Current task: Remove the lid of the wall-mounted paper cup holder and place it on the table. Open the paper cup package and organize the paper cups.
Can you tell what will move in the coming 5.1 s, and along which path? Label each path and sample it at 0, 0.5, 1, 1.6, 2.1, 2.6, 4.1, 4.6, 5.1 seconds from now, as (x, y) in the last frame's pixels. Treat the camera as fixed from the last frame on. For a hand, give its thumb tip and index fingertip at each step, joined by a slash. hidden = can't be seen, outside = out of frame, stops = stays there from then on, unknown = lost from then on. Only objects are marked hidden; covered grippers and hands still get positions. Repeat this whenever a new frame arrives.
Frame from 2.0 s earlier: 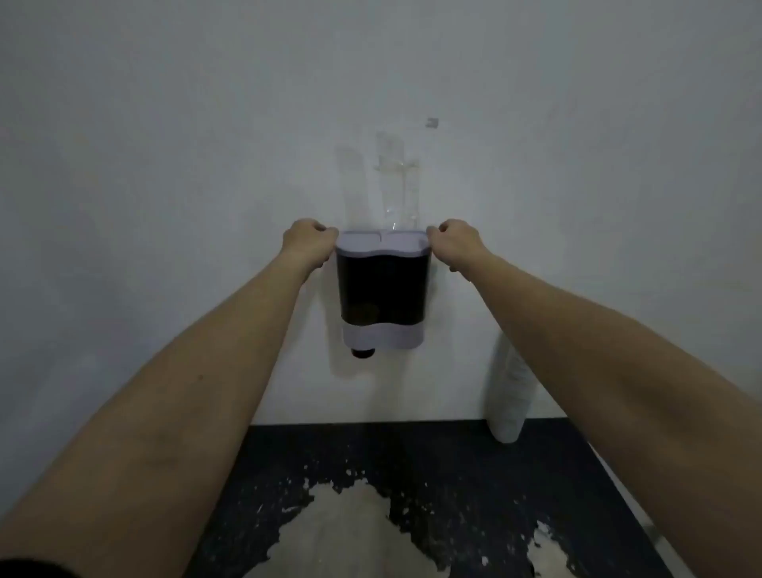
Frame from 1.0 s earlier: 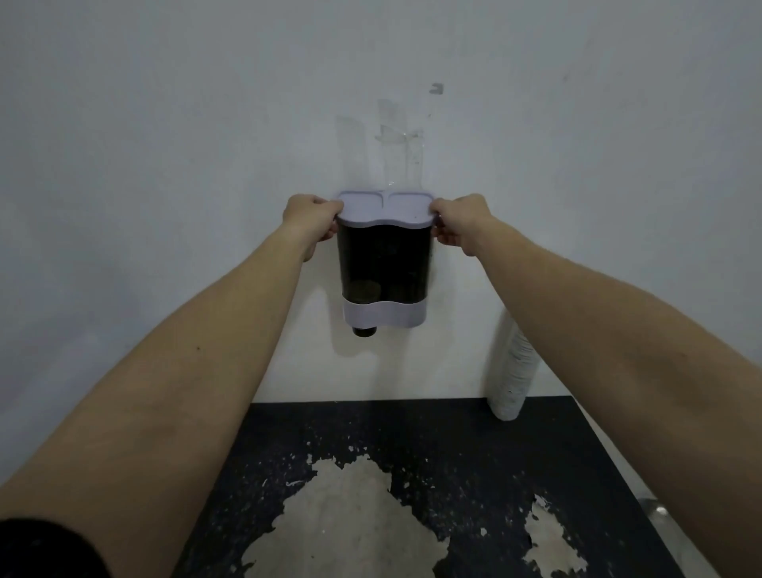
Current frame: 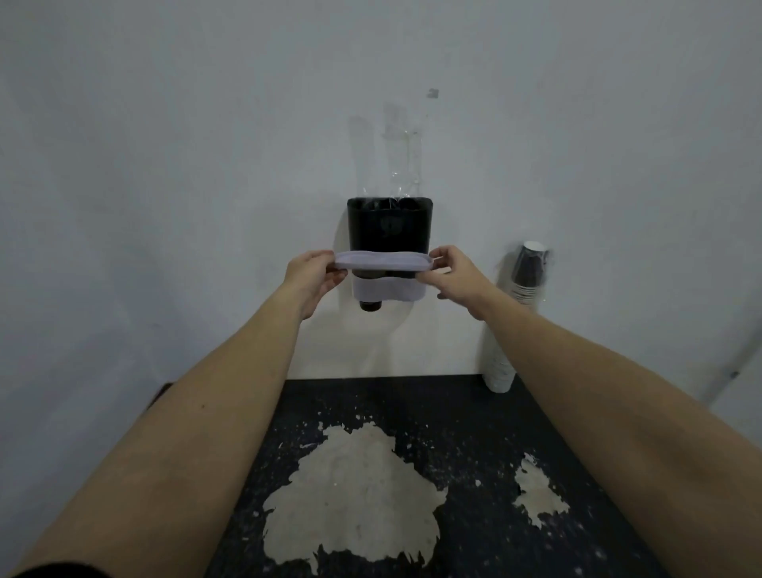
lavender cup holder lid: (382, 260) (392, 346) (402, 404) (401, 401) (399, 393) stops
stack of paper cups: (522, 300) (522, 300) (522, 300) (522, 300) (522, 300) (522, 300) (530, 284) (508, 277) (387, 350)
clear plastic cup sleeve: (522, 300) (522, 300) (522, 300) (522, 300) (522, 300) (522, 300) (541, 263) (533, 251) (397, 336)
left hand: (333, 259)/(336, 257) (354, 350)/(352, 343) (374, 404)/(369, 399) (383, 406)/(368, 399) (382, 398)/(370, 394) (410, 383)/(400, 375) (497, 349)/(495, 355) (461, 320)/(471, 334) (332, 311)/(331, 327)
right hand: (417, 274)/(428, 259) (416, 365)/(432, 339) (424, 420)/(433, 399) (421, 410)/(430, 390) (420, 401)/(429, 382) (448, 383)/(462, 374) (500, 319)/(510, 306) (473, 315)/(484, 293) (395, 358)/(382, 342)

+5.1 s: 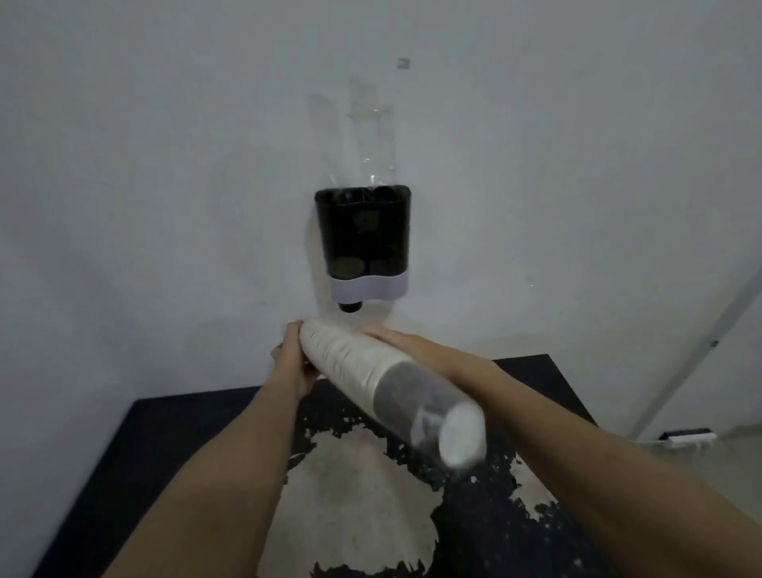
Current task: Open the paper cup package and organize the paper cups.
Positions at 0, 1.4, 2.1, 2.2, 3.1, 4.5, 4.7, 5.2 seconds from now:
stack of paper cups: (369, 375) (305, 388) (304, 381) (306, 382) stops
clear plastic cup sleeve: (379, 381) (298, 396) (293, 383) (296, 384) (297, 382) (300, 376) stops
left hand: (307, 319)/(308, 334) (315, 348)/(274, 315) (271, 309)/(267, 294) (274, 303)/(279, 294) (272, 297)/(275, 298) (266, 282)/(271, 279) (258, 292)/(283, 295) (270, 298)/(284, 290)
right hand: (379, 374)/(364, 357) (317, 303)/(300, 296) (282, 302)/(283, 301) (284, 301)/(285, 302) (299, 297)/(304, 301) (302, 290)/(308, 287) (307, 285)/(306, 280) (313, 277)/(313, 287)

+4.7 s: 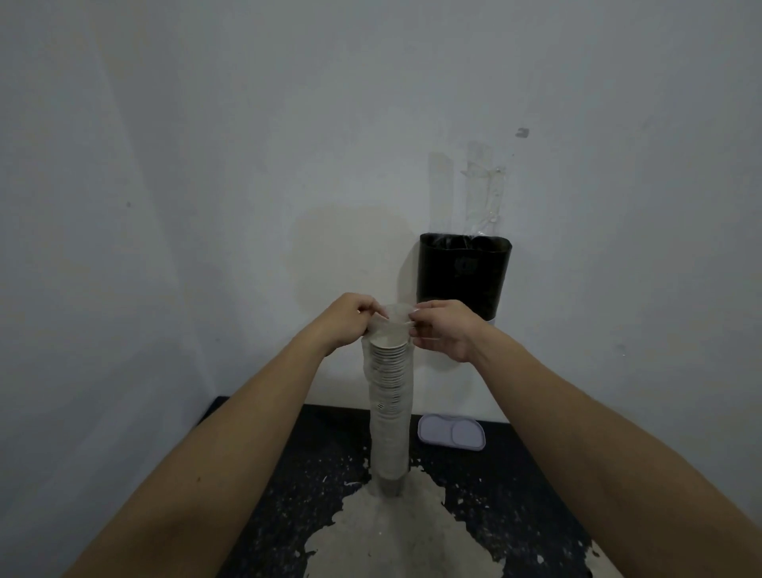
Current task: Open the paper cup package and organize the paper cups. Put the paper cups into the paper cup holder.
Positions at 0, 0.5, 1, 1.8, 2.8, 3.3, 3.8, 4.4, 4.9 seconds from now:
stack of paper cups: (391, 411) (391, 411) (391, 411) (395, 408) (393, 408) (392, 407) (394, 400) (390, 402) (410, 369)
clear plastic cup sleeve: (391, 400) (392, 400) (392, 404) (395, 413) (393, 417) (392, 422) (392, 431) (390, 438) (390, 393)
left hand: (363, 317)/(385, 323) (371, 324)/(383, 318) (372, 339)/(378, 339) (381, 351)/(378, 335) (378, 345)/(374, 340) (399, 352)/(393, 333) (407, 389)/(391, 359) (402, 411)/(389, 369) (365, 365)/(368, 360)
right hand: (408, 317)/(408, 313) (412, 310)/(408, 319) (414, 346)/(411, 345) (401, 331)/(402, 332) (398, 357)/(423, 329) (382, 371)/(393, 331) (385, 398)/(393, 365) (371, 394)/(388, 357) (422, 340)/(444, 332)

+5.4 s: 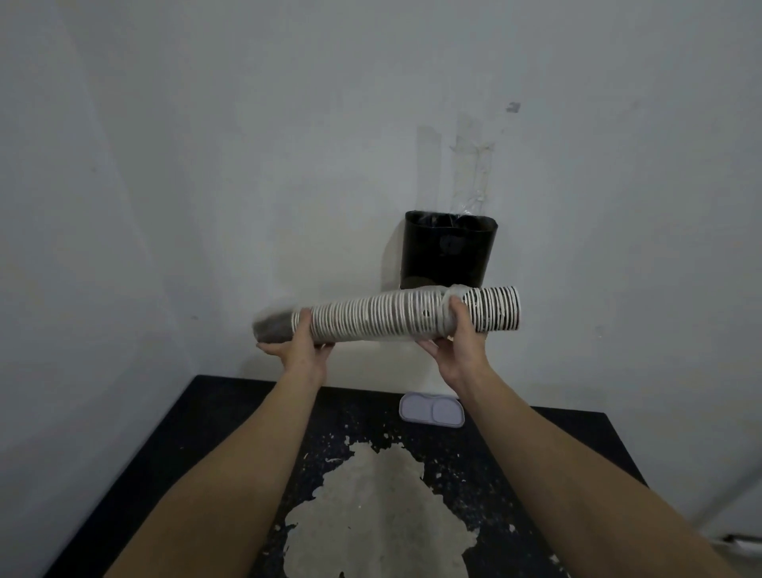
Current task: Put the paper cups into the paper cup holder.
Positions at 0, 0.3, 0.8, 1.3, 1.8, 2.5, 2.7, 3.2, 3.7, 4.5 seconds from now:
stack of paper cups: (391, 316) (385, 306) (392, 304) (397, 300) (412, 299) (419, 291) (425, 289) (433, 279) (448, 260) (474, 240)
clear plastic cup sleeve: (361, 318) (359, 306) (348, 306) (343, 302) (341, 304) (325, 305) (319, 307) (319, 325) (339, 337) (373, 351)
left hand: (312, 309)/(262, 342) (298, 299)/(250, 311) (260, 312)/(264, 315) (285, 292)/(269, 304) (311, 295)/(282, 303) (321, 300)/(287, 311) (305, 302)/(289, 311) (322, 310)/(317, 317) (316, 336)/(323, 343) (358, 343)/(364, 347)
right hand: (444, 302)/(456, 305) (447, 299)/(452, 302) (444, 295)/(458, 294) (441, 294)/(468, 295) (439, 292)/(471, 299) (430, 286)/(466, 283) (426, 289)/(466, 287) (424, 281)/(471, 264) (394, 291)/(449, 256) (394, 311)/(412, 285)

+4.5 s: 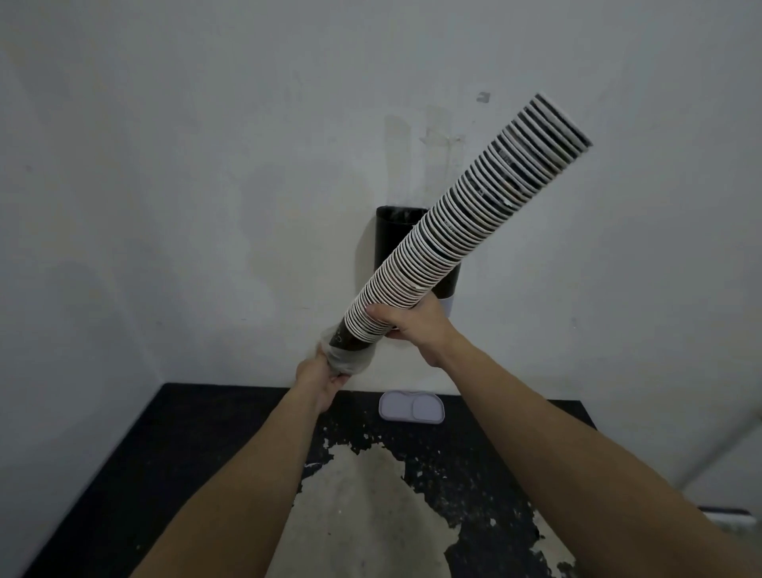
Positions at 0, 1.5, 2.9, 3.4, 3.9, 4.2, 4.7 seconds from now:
stack of paper cups: (446, 236) (398, 386) (408, 363) (419, 322) (432, 190) (430, 118) (411, 145)
clear plastic cup sleeve: (344, 356) (344, 456) stops
left hand: (331, 346)/(339, 349) (406, 431)/(391, 388) (416, 445)/(400, 398) (416, 432)/(405, 395) (384, 303)/(366, 285) (397, 240)/(365, 216) (403, 237)/(385, 209)
right hand: (366, 313)/(384, 285) (378, 457)/(386, 415) (397, 420)/(408, 377) (404, 369)/(418, 335) (415, 235)/(431, 203) (408, 165)/(444, 112) (394, 187)/(421, 143)

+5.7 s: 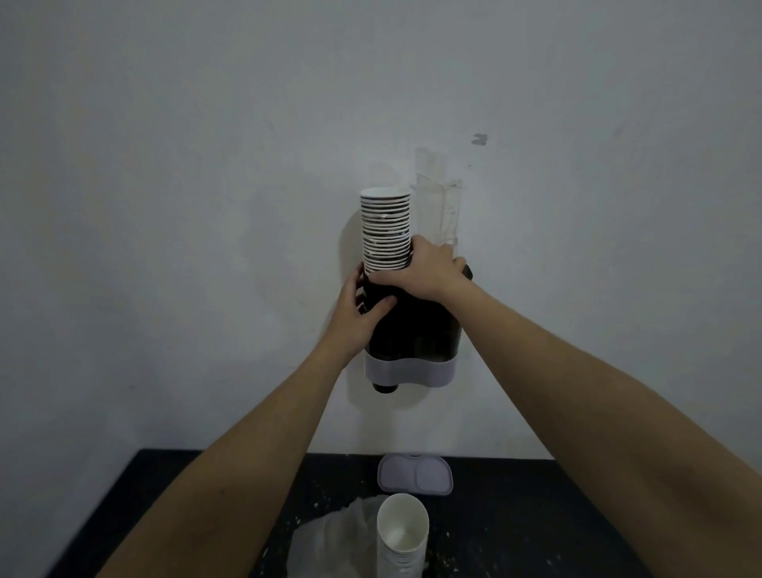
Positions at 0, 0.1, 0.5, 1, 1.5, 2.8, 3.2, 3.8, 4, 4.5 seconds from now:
stack of paper cups: (386, 242) (385, 244) (386, 251) (389, 290) (386, 301) (385, 308) stops
stack of paper cups: (402, 543) (402, 543) (402, 543) (402, 543) (402, 543) (402, 543) (402, 533) (422, 345) (434, 276) (436, 137)
left hand: (392, 297)/(371, 261) (392, 297)/(370, 261) (392, 297)/(369, 262) (392, 298)/(365, 265) (393, 299)/(369, 266) outside/(380, 521) outside/(391, 539) (449, 398)/(421, 350) (464, 325)/(435, 287) (478, 187)/(437, 160)
right hand: (366, 272)/(396, 255) (365, 272)/(394, 264) (370, 274)/(400, 269) (404, 256)/(401, 255) (405, 268)/(401, 260) outside/(416, 514) outside/(406, 533) (429, 419)/(438, 361) (448, 370)/(457, 312) (442, 334)/(470, 276)

